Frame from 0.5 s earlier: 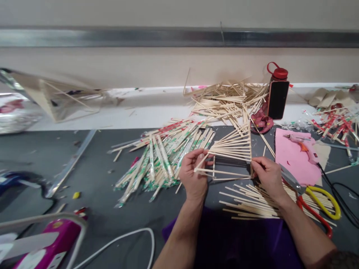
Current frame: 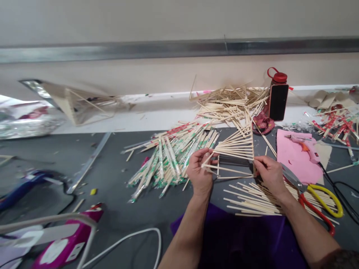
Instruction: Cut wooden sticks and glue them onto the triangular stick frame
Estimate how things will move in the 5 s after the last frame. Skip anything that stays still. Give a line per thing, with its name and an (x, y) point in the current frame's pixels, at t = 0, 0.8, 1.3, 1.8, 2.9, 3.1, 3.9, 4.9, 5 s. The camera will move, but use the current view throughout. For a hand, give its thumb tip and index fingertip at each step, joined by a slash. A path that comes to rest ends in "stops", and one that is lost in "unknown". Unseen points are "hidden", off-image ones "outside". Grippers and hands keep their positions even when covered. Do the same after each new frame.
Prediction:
pink hot glue gun: (306, 145) (306, 145) (306, 145) (306, 145) (306, 145) (306, 145) (306, 145) (316, 139) (316, 139)
single wooden stick: (234, 155) (234, 155) (234, 155) (234, 156) (229, 154) (211, 172) (237, 194) (263, 185) (265, 185)
left hand: (210, 153)/(207, 151) (210, 152)/(207, 150) (211, 152)/(207, 150) (210, 154)/(207, 152) (190, 152)/(191, 151) (194, 175)/(188, 166) (248, 202)/(252, 194) (275, 193)/(276, 192) (276, 192)/(277, 191)
right hand: (255, 161)/(252, 164) (255, 161)/(251, 163) (255, 161)/(250, 162) (255, 162)/(251, 164) (262, 166)/(256, 173) (260, 181)/(254, 190) (307, 163)/(303, 164) (321, 144)/(322, 144) (321, 144)/(322, 144)

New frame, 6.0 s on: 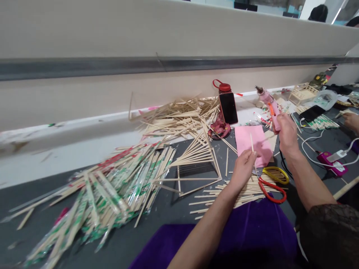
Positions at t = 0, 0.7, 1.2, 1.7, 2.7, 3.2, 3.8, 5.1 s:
pink hot glue gun: (271, 106) (206, 153) (206, 160) (209, 159) (212, 159) (211, 158) (210, 162) (206, 173)
single wooden stick: (254, 153) (196, 193) (196, 194) (195, 193) (197, 194) (197, 194) (194, 194) (92, 226)
left hand: (255, 153)/(260, 158) (200, 192)/(211, 184) (197, 194)/(210, 183) (197, 193)/(209, 183) (198, 193)/(210, 183) (199, 193)/(211, 184) (195, 194)/(208, 185) (102, 219)/(125, 199)
right hand: (277, 117)/(270, 120) (219, 173)/(210, 159) (221, 178)/(219, 168) (222, 170)/(229, 172) (222, 171)/(232, 172) (222, 171)/(228, 171) (222, 173)/(225, 171) (219, 183)/(222, 184)

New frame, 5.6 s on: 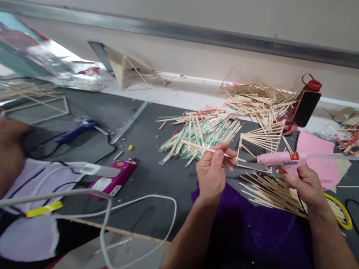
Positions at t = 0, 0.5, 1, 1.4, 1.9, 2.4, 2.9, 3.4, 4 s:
pink hot glue gun: (284, 161) (284, 161) (286, 160) (291, 161) (352, 153) (328, 156) (320, 155) stops
single wooden stick: (213, 151) (213, 151) (215, 151) (212, 150) (218, 148) (234, 153) (239, 159) (222, 160) (266, 168)
left hand: (222, 151)/(228, 145) (222, 151)/(227, 145) (222, 151)/(228, 145) (215, 148)/(222, 145) (225, 150)/(227, 146) (241, 155)/(243, 151) (245, 158)/(249, 156) (225, 157)/(233, 156) (270, 176)/(272, 190)
right hand: (284, 176)/(283, 177) (283, 175)/(282, 175) (283, 174)/(281, 173) (290, 175)/(289, 173) (345, 158)/(344, 162) (324, 155)/(326, 154) (305, 172)/(299, 159) (292, 216)/(292, 222) (268, 171)/(269, 177)

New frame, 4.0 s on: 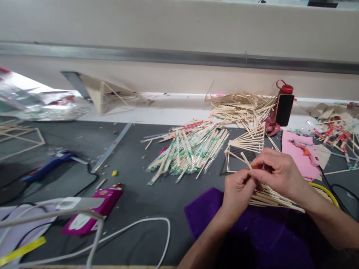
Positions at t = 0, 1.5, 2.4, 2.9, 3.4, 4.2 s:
single wooden stick: (251, 167) (237, 150) (235, 149) stops
left hand: (257, 175)/(259, 187) (226, 151)/(224, 147) stops
right hand: (252, 169)/(253, 175) (242, 148)/(241, 154) (242, 150)/(240, 155) (242, 150)/(240, 155) (243, 151)/(239, 155) (240, 149)/(238, 154)

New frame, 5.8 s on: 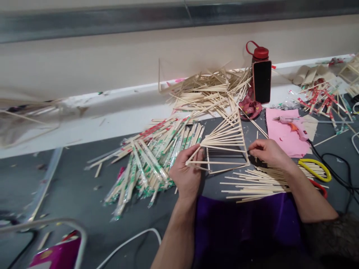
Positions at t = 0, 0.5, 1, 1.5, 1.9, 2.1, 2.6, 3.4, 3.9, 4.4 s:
right hand: (252, 151)/(249, 153) (251, 156)/(246, 159) (250, 160)/(247, 163) (248, 155)/(245, 161) (248, 155)/(247, 160) (247, 156)/(248, 161) (247, 156)/(249, 162) (247, 156)/(249, 163) (247, 157)/(247, 163) (245, 157)/(245, 160)

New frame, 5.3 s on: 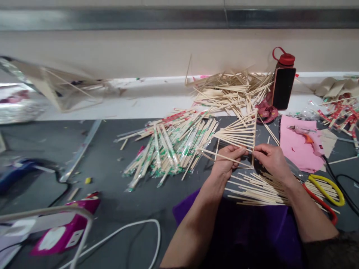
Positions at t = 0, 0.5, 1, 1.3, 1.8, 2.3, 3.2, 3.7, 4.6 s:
single wooden stick: (234, 143) (233, 144) (229, 148) (228, 149) (229, 148) (229, 148) (229, 148) (228, 150) (226, 150)
triangular stick frame: (236, 139) (236, 138) (231, 142) stops
left hand: (249, 148)/(244, 151) (247, 148)/(244, 152) (235, 169)/(237, 163) (202, 186)/(199, 185) (213, 160)/(203, 142) (212, 153)/(203, 143) (214, 151)/(203, 144) (211, 153)/(202, 148) (209, 153)/(200, 147)
right hand: (253, 152)/(251, 155) (253, 152)/(251, 156) (250, 154)/(248, 157) (251, 153)/(249, 158) (250, 154)/(248, 158) (250, 154)/(248, 158) (251, 154)/(247, 157) (250, 156)/(246, 159) (248, 155)/(243, 159)

